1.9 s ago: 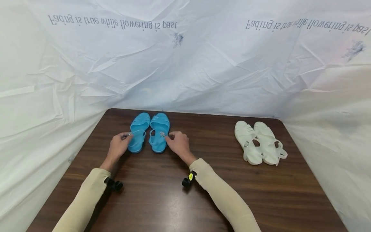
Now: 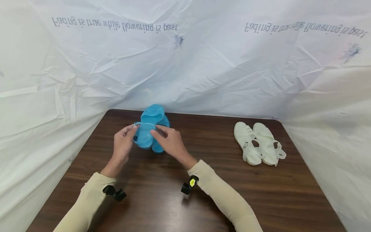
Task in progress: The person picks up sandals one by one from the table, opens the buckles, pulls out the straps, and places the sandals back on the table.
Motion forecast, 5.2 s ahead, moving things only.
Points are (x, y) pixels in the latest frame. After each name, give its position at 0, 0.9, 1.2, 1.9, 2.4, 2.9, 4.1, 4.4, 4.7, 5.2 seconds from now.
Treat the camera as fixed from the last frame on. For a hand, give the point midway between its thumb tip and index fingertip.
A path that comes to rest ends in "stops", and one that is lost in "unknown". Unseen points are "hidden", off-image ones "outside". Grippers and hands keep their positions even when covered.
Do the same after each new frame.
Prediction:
blue jelly sandal: (149, 126) (172, 132) (180, 139) (192, 155) (194, 160) stops
left hand: (135, 125) (163, 135) (171, 142) (185, 159) (188, 164) (188, 166) (183, 171) (183, 170) stops
right hand: (153, 128) (178, 138) (186, 145) (200, 161) (202, 166) (204, 167) (186, 166) (187, 166) (187, 168) (185, 170)

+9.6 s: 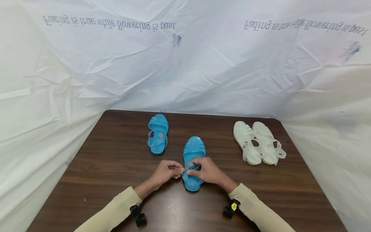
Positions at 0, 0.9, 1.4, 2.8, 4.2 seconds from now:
right hand: (187, 172) (191, 173) (188, 172) (194, 167) (192, 165)

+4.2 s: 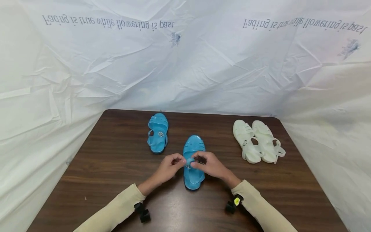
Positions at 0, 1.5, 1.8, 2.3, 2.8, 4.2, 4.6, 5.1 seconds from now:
left hand: (186, 163) (193, 170) (193, 169) (191, 169) (189, 168) (186, 169) stops

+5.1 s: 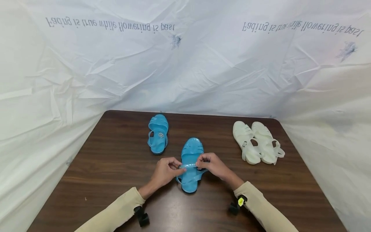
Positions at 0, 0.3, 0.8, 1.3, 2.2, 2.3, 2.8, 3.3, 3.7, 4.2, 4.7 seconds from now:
blue jelly sandal: (191, 164) (192, 164) (191, 165) (191, 165) (192, 164) (192, 165) (192, 165) (191, 165) (190, 165) (189, 162) (184, 153)
left hand: (185, 170) (186, 169) (187, 169) (188, 162) (180, 170) (180, 168) (184, 169) (189, 171) (186, 169) (182, 163) (176, 155)
right hand: (198, 166) (198, 166) (197, 161) (193, 158) (198, 166) (199, 167) (198, 172) (198, 174) (198, 173) (193, 171) (190, 160)

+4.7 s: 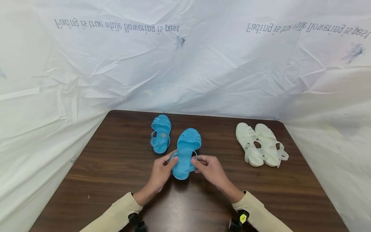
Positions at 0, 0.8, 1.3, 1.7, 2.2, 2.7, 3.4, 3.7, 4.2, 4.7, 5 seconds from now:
blue jelly sandal: (186, 153) (163, 133) (144, 127) (139, 128) (140, 132) stops
left hand: (178, 155) (152, 133) (132, 128) (128, 130) (130, 133) (130, 134) (132, 134) (131, 135) (130, 130) (159, 122) (183, 120)
right hand: (192, 160) (185, 144) (200, 142) (215, 144) (234, 142) (246, 141) (262, 140) stops

